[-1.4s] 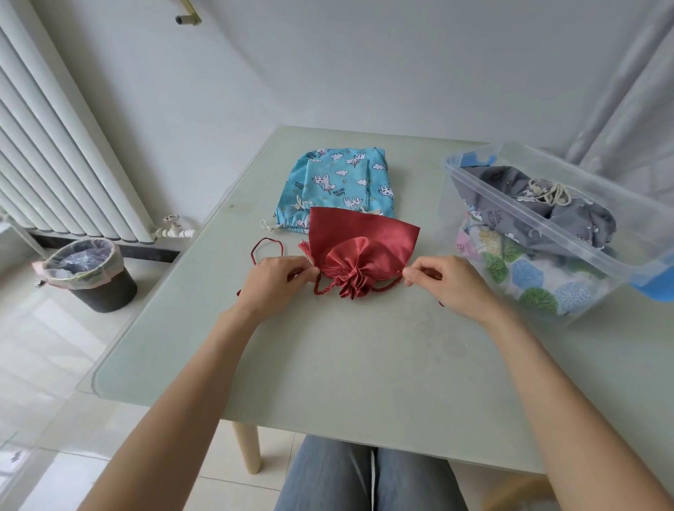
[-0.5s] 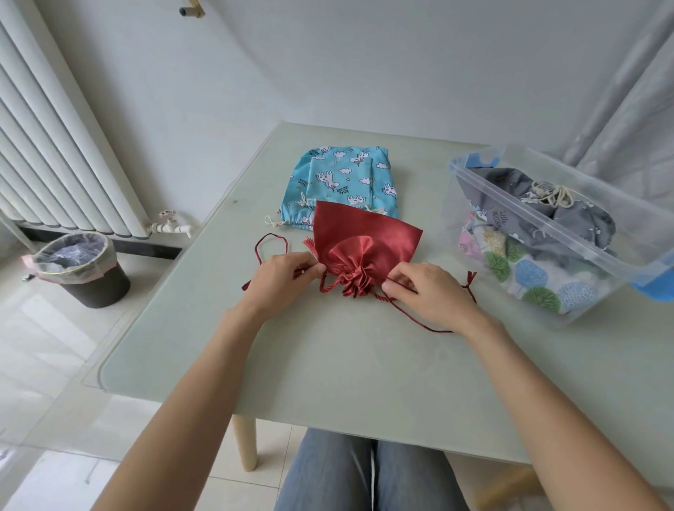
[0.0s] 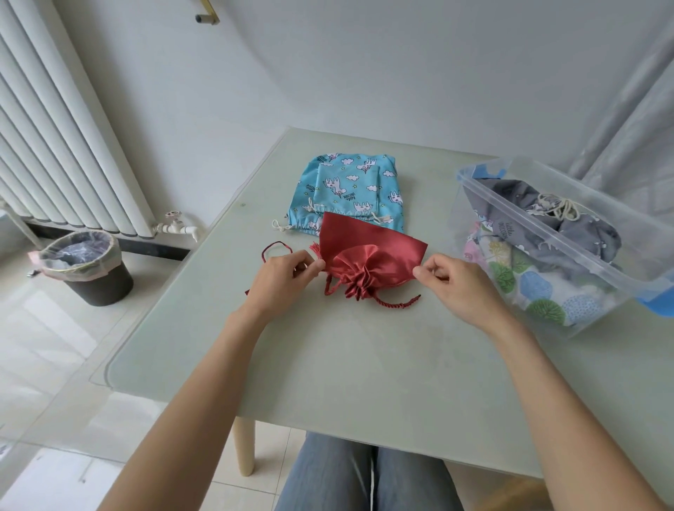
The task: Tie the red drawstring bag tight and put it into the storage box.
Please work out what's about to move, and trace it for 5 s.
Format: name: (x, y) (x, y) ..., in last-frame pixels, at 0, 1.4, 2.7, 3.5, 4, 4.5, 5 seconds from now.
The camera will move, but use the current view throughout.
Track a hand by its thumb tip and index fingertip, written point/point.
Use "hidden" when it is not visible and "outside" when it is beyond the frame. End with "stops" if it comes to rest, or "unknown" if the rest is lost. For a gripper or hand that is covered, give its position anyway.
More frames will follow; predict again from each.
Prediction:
red satin drawstring bag: (369, 253) (358, 263) (360, 270) (320, 253) (331, 270) (332, 284) (338, 275)
left hand: (321, 260)/(312, 276) (353, 239)/(373, 229) (373, 267)/(359, 243) (356, 296)/(355, 275) (339, 258)/(359, 263) (350, 265)/(357, 259) (321, 267)/(325, 270)
right hand: (414, 267)/(426, 284) (369, 241)/(366, 243) (368, 243)/(363, 254) (361, 271)/(354, 266) (370, 257)/(365, 259) (366, 270)/(365, 263) (384, 265)/(384, 267)

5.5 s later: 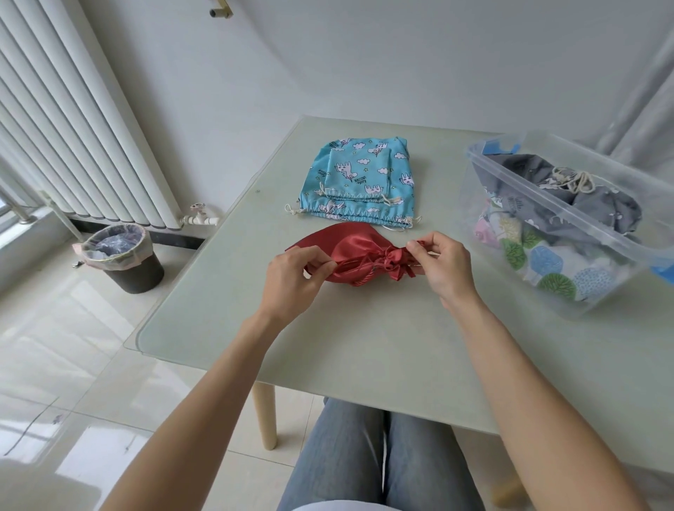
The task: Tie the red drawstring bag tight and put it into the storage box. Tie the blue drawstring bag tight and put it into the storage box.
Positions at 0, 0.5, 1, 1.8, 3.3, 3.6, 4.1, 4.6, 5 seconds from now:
red satin drawstring bag: (348, 253) (362, 254) (359, 248) (358, 257) (580, 196) stops
left hand: (330, 265)/(331, 269) (362, 245)/(350, 235) (396, 268)/(398, 261) (341, 255)/(329, 234) (570, 189)/(578, 185) (568, 151)/(571, 152) (350, 191)/(355, 176) (322, 194)/(323, 192) (304, 180)/(305, 184)
right hand: (407, 242)/(412, 248) (412, 245)/(409, 239) (431, 246)/(434, 247) (380, 283)/(383, 249) (586, 222)/(572, 190) (595, 186)/(589, 164) (403, 203)/(396, 188) (388, 189)/(390, 197) (404, 202)/(407, 202)

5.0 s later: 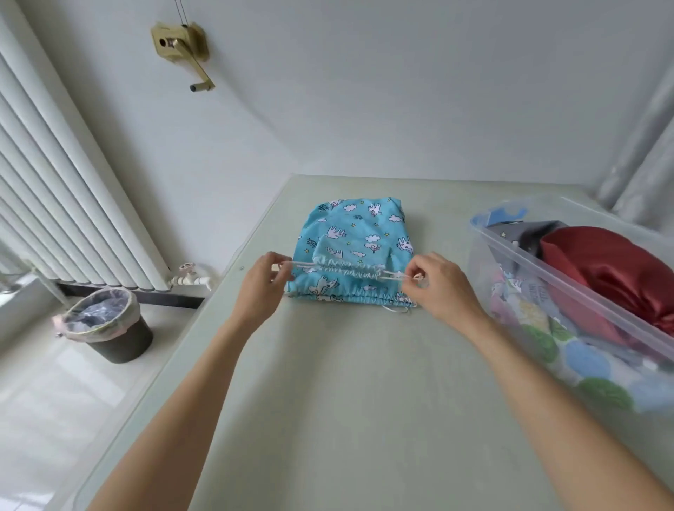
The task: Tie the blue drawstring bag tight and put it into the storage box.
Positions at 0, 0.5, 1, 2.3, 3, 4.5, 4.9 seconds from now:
small blue unicorn drawstring bag: (350, 256) (362, 298) (360, 307) (375, 343) (394, 351) (394, 361) (395, 368)
left hand: (289, 262)/(291, 266) (268, 315)/(273, 319) (274, 282)/(285, 305) (396, 272)/(393, 280) (398, 327)/(389, 304) (387, 318)/(404, 319) (390, 319)/(394, 322)
right hand: (405, 282)/(408, 282) (449, 324)/(456, 340) (477, 280)/(458, 304) (373, 312)/(368, 304) (396, 304)/(396, 307) (412, 323)/(412, 311) (399, 319)/(401, 309)

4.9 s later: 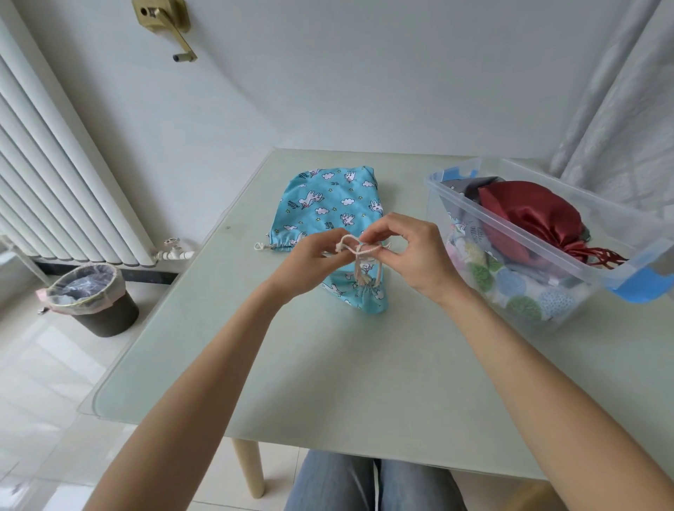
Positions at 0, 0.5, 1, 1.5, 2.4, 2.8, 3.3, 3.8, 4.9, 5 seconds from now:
small blue unicorn drawstring bag: (358, 287) (353, 279) (356, 292) (357, 294) (347, 294) (359, 315) (370, 310) (370, 332) (362, 335) (363, 334)
left hand: (356, 251)/(359, 254) (321, 250)/(323, 258) (320, 275)/(317, 282) (357, 312)/(350, 314) (332, 314)/(334, 316) (336, 311)/(329, 329) (348, 308)/(356, 303) (359, 310)/(353, 329) (368, 301)/(372, 284) (368, 304)/(374, 278)
right hand: (361, 246)/(362, 237) (400, 254)/(400, 244) (422, 285)/(424, 285) (400, 314)/(394, 303) (391, 313)/(396, 313) (395, 300)/(397, 313) (392, 262)/(383, 258) (378, 287)/(372, 287) (359, 295)/(356, 298) (357, 290)/(356, 298)

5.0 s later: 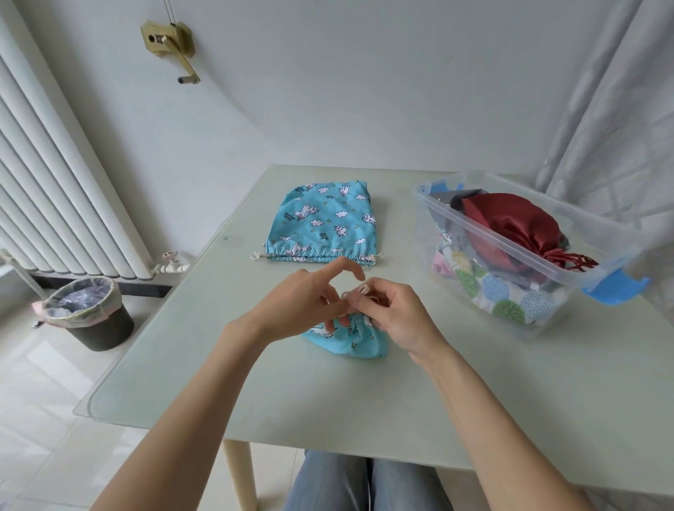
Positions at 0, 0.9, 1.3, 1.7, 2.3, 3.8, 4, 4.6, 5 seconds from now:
left hand: (358, 307)/(363, 282) (357, 309)/(343, 291) (360, 306)/(352, 295) (353, 304)/(344, 296) (353, 303)/(347, 290) (339, 290)/(345, 293) (330, 289)/(337, 294) (352, 298)/(356, 288) (332, 333)/(315, 288)
right hand: (347, 293)/(347, 301) (357, 284)/(352, 297) (358, 288)/(349, 296) (353, 302)/(356, 298) (360, 293)/(360, 290) (372, 294)/(382, 297) (375, 299)/(384, 305) (355, 344)/(360, 304) (365, 312)/(361, 302)

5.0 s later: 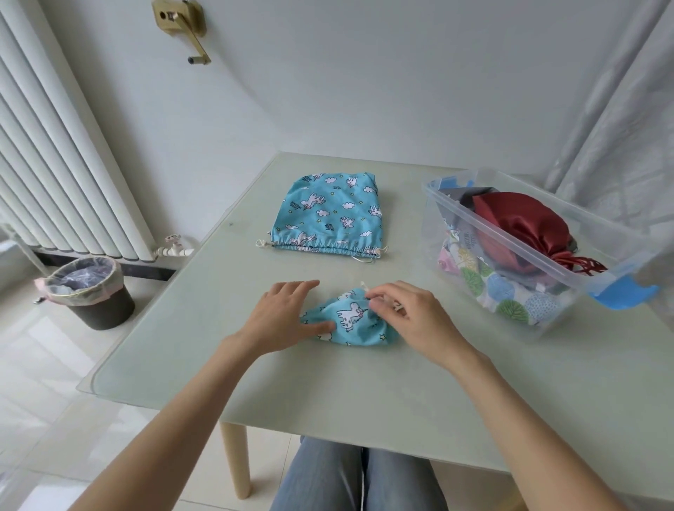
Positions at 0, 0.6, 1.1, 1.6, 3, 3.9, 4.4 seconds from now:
small blue unicorn drawstring bag: (351, 319) (484, 178) (544, 218) (532, 229) stops
large blue unicorn drawstring bag: (330, 214) (330, 214) (330, 214) (330, 214) (319, 194) (321, 209) (327, 212)
left hand: (335, 323)/(320, 278) (459, 172)/(468, 151) (520, 200)/(517, 212) (456, 161)/(465, 162) (253, 224)/(257, 225) (244, 206)/(242, 225) (273, 244)/(273, 229)
right hand: (369, 305)/(365, 294) (512, 194)/(515, 166) (567, 197)/(556, 204) (528, 195)/(521, 163) (404, 201)/(402, 207) (414, 212)/(419, 224) (379, 229)/(381, 225)

